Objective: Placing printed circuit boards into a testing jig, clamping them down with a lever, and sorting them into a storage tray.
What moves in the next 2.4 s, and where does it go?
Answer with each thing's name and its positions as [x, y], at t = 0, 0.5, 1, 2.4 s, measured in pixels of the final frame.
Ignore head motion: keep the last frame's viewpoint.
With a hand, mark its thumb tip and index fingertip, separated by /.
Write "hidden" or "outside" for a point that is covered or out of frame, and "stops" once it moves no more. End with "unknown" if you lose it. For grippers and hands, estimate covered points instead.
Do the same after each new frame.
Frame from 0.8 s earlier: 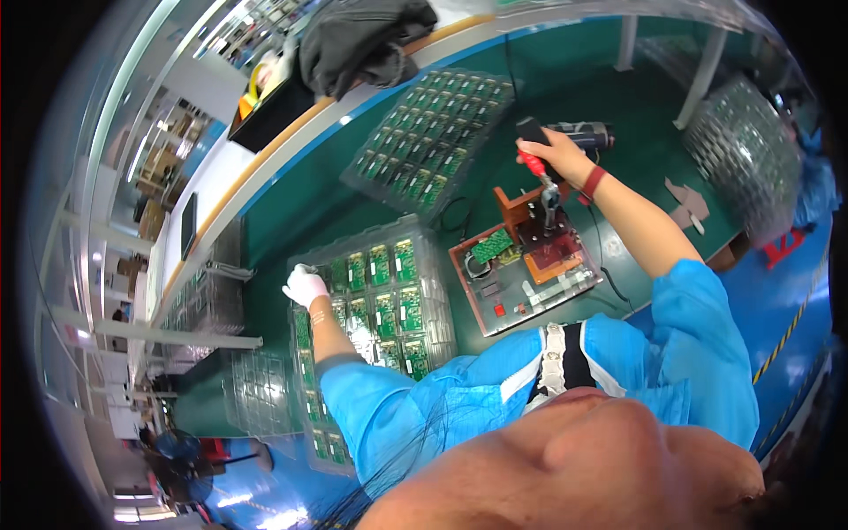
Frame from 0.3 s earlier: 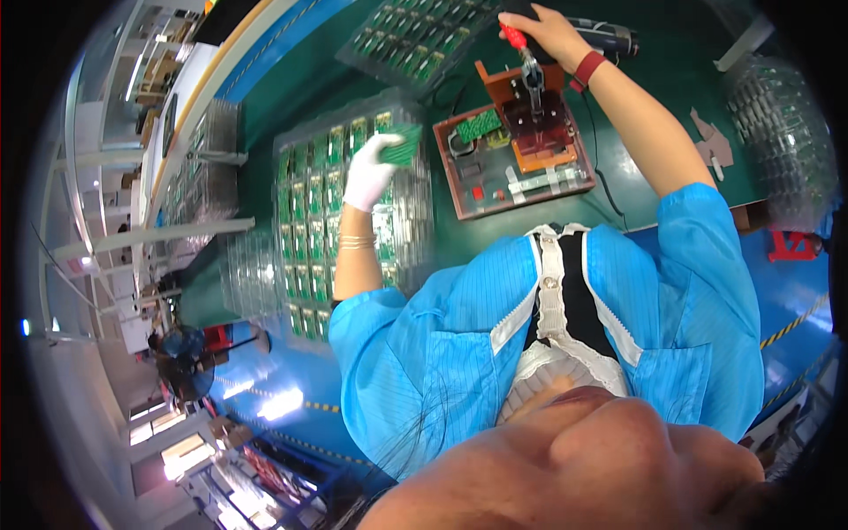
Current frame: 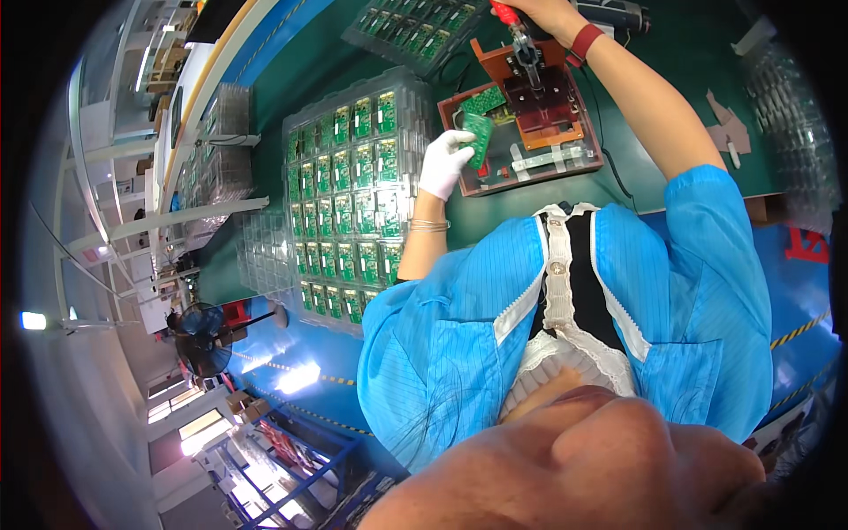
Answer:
green circuit board: [476, 136] [502, 132] hidden [550, 134]
red-handled clamp lever: [505, 13] [499, 16] [500, 17] [511, 29]
small black handheld device: outside outside outside [522, 2]
left hand: [465, 157]/[464, 134] [494, 151]/[500, 134] [539, 141]/[548, 126] [519, 163]/[517, 145]

